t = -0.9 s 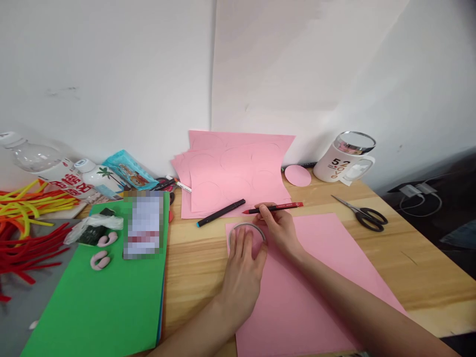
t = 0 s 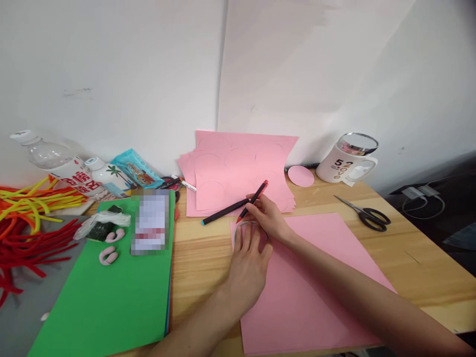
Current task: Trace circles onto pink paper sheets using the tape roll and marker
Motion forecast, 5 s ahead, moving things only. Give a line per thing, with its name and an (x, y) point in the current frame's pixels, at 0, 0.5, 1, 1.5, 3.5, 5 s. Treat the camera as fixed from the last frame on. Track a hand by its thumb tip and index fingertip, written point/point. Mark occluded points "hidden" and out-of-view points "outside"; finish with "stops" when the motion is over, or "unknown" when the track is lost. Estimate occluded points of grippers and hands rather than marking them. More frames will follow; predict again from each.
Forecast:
red and black marker: (253, 200) (242, 203) (239, 201) (264, 197) (313, 272) (314, 299)
right hand: (245, 203)/(247, 198) (236, 208)/(235, 199) (235, 208)/(233, 200) (258, 202)/(260, 197) (295, 263)/(290, 262) (300, 290)/(284, 280)

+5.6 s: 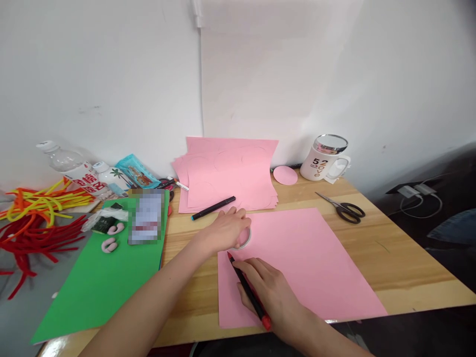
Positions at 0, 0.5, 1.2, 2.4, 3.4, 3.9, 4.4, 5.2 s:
red and black marker: (249, 291) (238, 284) (290, 246) (205, 216) (284, 198) (312, 218) (276, 204) (284, 201)
thin tape roll: (237, 234) (236, 234) (236, 234) hidden (234, 230) (226, 233) (221, 236) (258, 229)
pink paper sheet: (286, 264) (286, 264) (286, 264) (286, 264) (286, 264) (275, 264) (270, 263) (268, 267)
right hand: (249, 287)/(231, 270) (247, 285)/(224, 268) (274, 249)/(268, 244) (207, 223)/(208, 218) (278, 198)/(283, 201) (307, 214)/(310, 221) (274, 196)/(277, 210) (278, 195)/(282, 201)

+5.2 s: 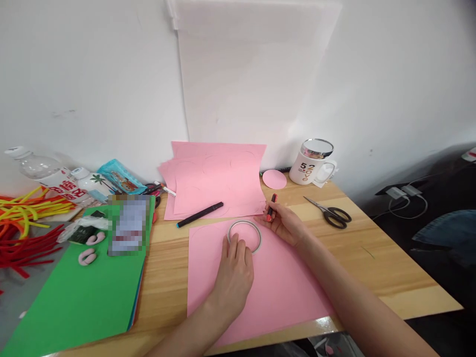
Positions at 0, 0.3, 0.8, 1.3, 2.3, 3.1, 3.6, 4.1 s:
red and black marker: (271, 208) (271, 208) (270, 209) (270, 208) (267, 208) (244, 198) (236, 203) (232, 204)
left hand: (239, 262)/(244, 253) (238, 259)/(246, 252) (240, 258)/(247, 254) (251, 253)/(255, 235) (258, 248)/(255, 232) (251, 251)/(255, 231) stops
right hand: (265, 201)/(269, 208) (265, 202)/(270, 210) (266, 202)/(269, 211) (265, 203)/(268, 209) (265, 203)/(264, 209) (237, 198)/(242, 196) (232, 205)/(233, 199) (230, 208)/(228, 201)

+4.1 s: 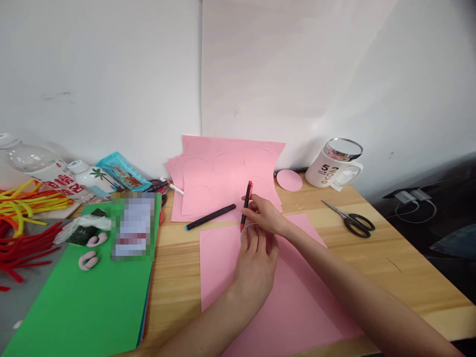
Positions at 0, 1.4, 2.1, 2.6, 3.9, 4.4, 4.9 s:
red and black marker: (246, 205) (306, 227) (322, 265) (308, 302) (327, 294) (272, 307) (259, 299)
thin tape roll: (259, 239) (263, 245) stops
left hand: (268, 259)/(270, 234) (245, 257)/(267, 254) (248, 255)/(269, 252) (254, 252)/(268, 252) (255, 255)/(268, 253) (258, 252)/(270, 243) (258, 255)/(270, 242)
right hand: (244, 210)/(242, 202) (294, 221)/(287, 224) (302, 254)/(298, 260) (288, 293)/(280, 286) (311, 289)/(298, 279) (266, 295)/(256, 287) (266, 295)/(249, 287)

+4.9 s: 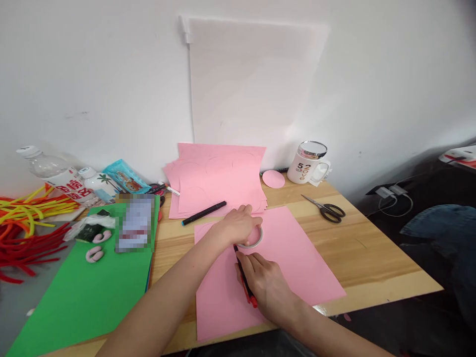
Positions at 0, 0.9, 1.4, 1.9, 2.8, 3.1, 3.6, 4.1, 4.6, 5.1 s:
red and black marker: (245, 277) (260, 196) (222, 216) (216, 211) (282, 204) (282, 217) (274, 217) (284, 211) (290, 209) (289, 210)
thin tape roll: (248, 234) (246, 230) (246, 235) (245, 234) (243, 232) (233, 238) (228, 239) (257, 227) (262, 233) (263, 232)
pink paper sheet: (259, 267) (259, 267) (259, 267) (259, 267) (253, 274) (240, 280) (230, 276) stops
left hand: (244, 241)/(255, 230) (247, 254)/(257, 236) (252, 262)/(264, 234) unknown
right hand: (251, 273)/(237, 268) (250, 200)/(255, 196) (221, 221)/(220, 219) (219, 216)/(223, 215) (275, 202)/(278, 201) (279, 213)/(278, 214) (271, 213)/(270, 212) (282, 205)/(282, 209) (287, 204)/(286, 208) (286, 204)/(286, 208)

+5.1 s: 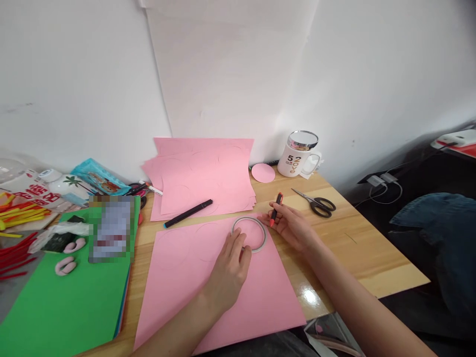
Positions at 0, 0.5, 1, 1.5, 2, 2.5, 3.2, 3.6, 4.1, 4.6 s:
red and black marker: (276, 209) (274, 209) (276, 208) (279, 205) (271, 199) (249, 191) (244, 196) (254, 195) (280, 203) (301, 221)
left hand: (238, 257)/(251, 252) (240, 259)/(250, 251) (253, 269)/(258, 262) (252, 249)/(260, 234) (250, 249)/(266, 236) (249, 249)/(266, 236) (250, 248)/(266, 236) (252, 246)/(264, 239) (255, 245)/(265, 240) (259, 245)/(263, 243)
right hand: (273, 203)/(273, 207) (272, 204)/(271, 206) (273, 203)/(272, 205) (279, 199)/(277, 204) (264, 196)/(268, 199) (243, 191)/(246, 189) (238, 199)/(242, 196) (247, 196)/(253, 193) (267, 204)/(279, 198) (289, 220)/(294, 219)

